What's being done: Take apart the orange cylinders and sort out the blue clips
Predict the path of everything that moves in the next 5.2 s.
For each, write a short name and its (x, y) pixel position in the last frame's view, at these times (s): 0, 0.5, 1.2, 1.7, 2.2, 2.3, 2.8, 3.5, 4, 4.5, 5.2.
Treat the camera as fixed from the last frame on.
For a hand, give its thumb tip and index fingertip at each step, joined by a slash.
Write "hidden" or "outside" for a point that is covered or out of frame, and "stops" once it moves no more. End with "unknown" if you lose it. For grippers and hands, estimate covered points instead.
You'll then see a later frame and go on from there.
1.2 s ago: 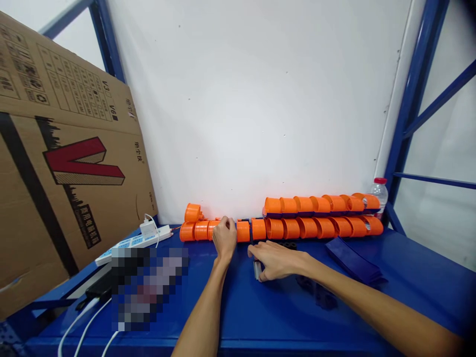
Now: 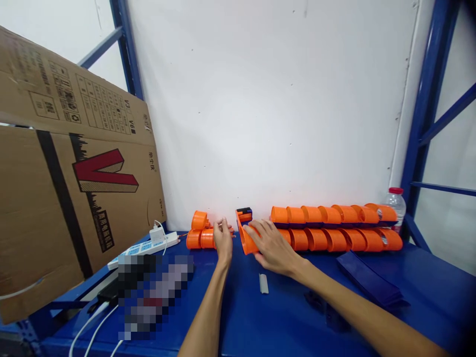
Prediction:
orange cylinder tape dispenser: (248, 238) (261, 260) (278, 261) (267, 254) (256, 247) (259, 248) (278, 273) (259, 264) (265, 272) (271, 267) hidden
flat blue strip: hidden hidden hidden (354, 255) (371, 274) (370, 274) (371, 273) hidden hidden hidden hidden
small blue film piece: (246, 217) (260, 228) (269, 220) (262, 218) (256, 217) (258, 217) (269, 230) (317, 265) hidden hidden hidden
black roller: (244, 210) (258, 222) hidden hidden (250, 220) (252, 220) (266, 231) (258, 226) (268, 231) (293, 221) (311, 260)
left hand: (224, 218)/(231, 224) (256, 221)/(256, 230) (264, 222)/(265, 229) unknown
right hand: (256, 252)/(242, 230) (271, 233)/(271, 240) (277, 234)/(275, 242) (343, 234)/(346, 241) (352, 247)/(356, 246) (344, 241)/(350, 242) (272, 235)/(274, 233) (322, 271)/(321, 268) (308, 254)/(304, 252) (301, 227)/(300, 226) (319, 271)/(310, 263)

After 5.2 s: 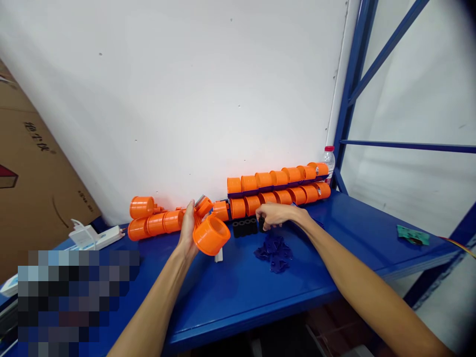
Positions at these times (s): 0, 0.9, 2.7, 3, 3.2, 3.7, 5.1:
orange cylinder tape dispenser: hidden (216, 234) (193, 226) (196, 230) (184, 192) (157, 206) (152, 206)
small metal blade: hidden (203, 203) (218, 257) stops
right hand: (267, 231)/(261, 226) (257, 216)/(242, 205) (223, 226)/(215, 220) (209, 238)/(182, 230) (188, 204)/(182, 182) (155, 214)/(155, 198) (218, 215)/(214, 198)

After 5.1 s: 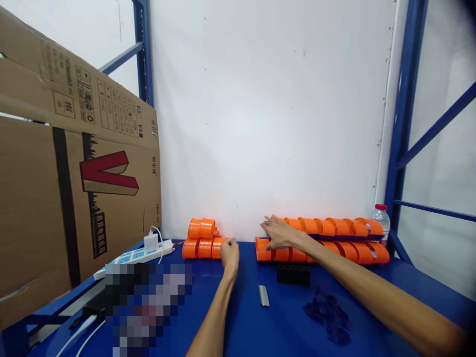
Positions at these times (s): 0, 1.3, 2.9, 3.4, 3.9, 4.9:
orange cylinder tape dispenser: (272, 227) (264, 262) (260, 254) (261, 259) (257, 263) (248, 272)
flat blue strip: hidden (274, 253) (360, 275) (359, 282) hidden hidden
small blue film piece: hidden (261, 230) (261, 227) (262, 228) (277, 235) (312, 251)
left hand: (235, 239)/(238, 248) (260, 231)/(263, 237) (251, 231)/(259, 234) (256, 233)/(262, 234) unknown
right hand: (266, 250)/(261, 232) (277, 233)/(281, 245) (344, 247)/(346, 253) (350, 255)/(352, 257) (312, 237)/(312, 243) (310, 251)/(315, 265)

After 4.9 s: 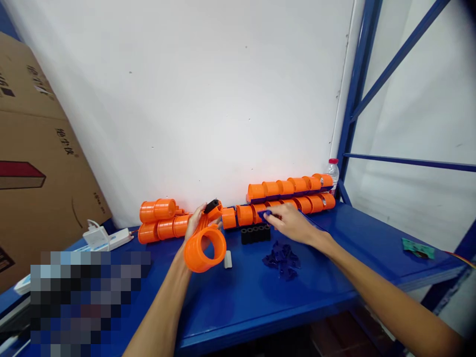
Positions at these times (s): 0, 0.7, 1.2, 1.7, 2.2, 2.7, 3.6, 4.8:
orange cylinder tape dispenser: (205, 247) (214, 246) (219, 250) (217, 240) (215, 231) (216, 232) (219, 235) (196, 227)
small blue film piece: (267, 214) (284, 253) hidden hidden hidden hidden hidden hidden
black roller: (211, 206) (218, 208) (225, 211) (234, 202) (245, 236) (246, 242) hidden hidden
small metal blade: hidden hidden hidden hidden (202, 205) (201, 205) (208, 207) (244, 213)
left hand: (210, 204)/(215, 210) (216, 205)/(221, 208) (223, 207)/(224, 209) unknown
right hand: (265, 214)/(269, 226) (289, 253)/(285, 258) (238, 212)/(235, 203) (241, 204)/(243, 202) (249, 234)/(246, 232) (248, 241)/(248, 240) (246, 238)/(221, 221) (245, 217)/(260, 225)

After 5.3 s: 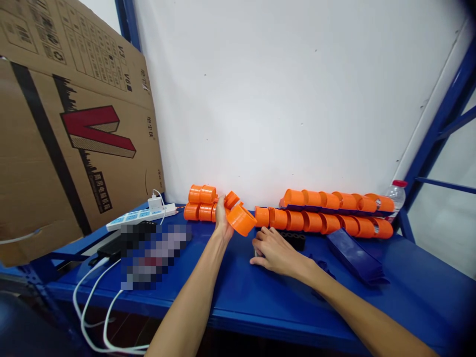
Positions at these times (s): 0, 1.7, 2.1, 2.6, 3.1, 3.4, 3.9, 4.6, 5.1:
orange cylinder tape dispenser: (240, 218) (249, 226) (245, 191) (219, 196) stops
left hand: (227, 193)/(229, 199) (237, 196)/(237, 207) (245, 221)/(246, 221) (246, 230)/(245, 230) (247, 231)/(247, 232) (253, 239)/(253, 235) (252, 264)/(256, 247) (252, 257)/(254, 246) (259, 234)/(253, 227)
right hand: (250, 263)/(259, 258) (264, 241)/(247, 219) (246, 201)/(249, 181) (219, 203)/(222, 193) (221, 198)/(224, 185) (251, 190)/(250, 180) (330, 198)/(331, 198) (350, 260)/(351, 248) (358, 248)/(365, 245)

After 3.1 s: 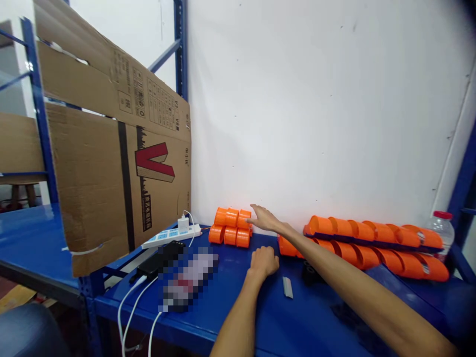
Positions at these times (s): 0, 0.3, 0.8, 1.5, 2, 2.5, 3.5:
orange cylinder tape dispenser: (287, 246) (287, 246) (287, 246) (287, 246) (287, 246) (284, 240) (287, 262)
small metal blade: (288, 288) (288, 288) (287, 282) (291, 278) (297, 282) stops
left hand: (275, 257)/(274, 258) (283, 266)/(282, 262) (285, 295)/(287, 276) (285, 287)/(285, 274) (292, 261)/(283, 253) (267, 230)/(266, 235) (288, 225)/(283, 230)
right hand: (247, 219)/(250, 206) (280, 214)/(277, 204) (366, 226)/(366, 226) (403, 304)/(400, 288) (410, 289)/(419, 286) (289, 250)/(283, 224) (297, 239)/(299, 248)

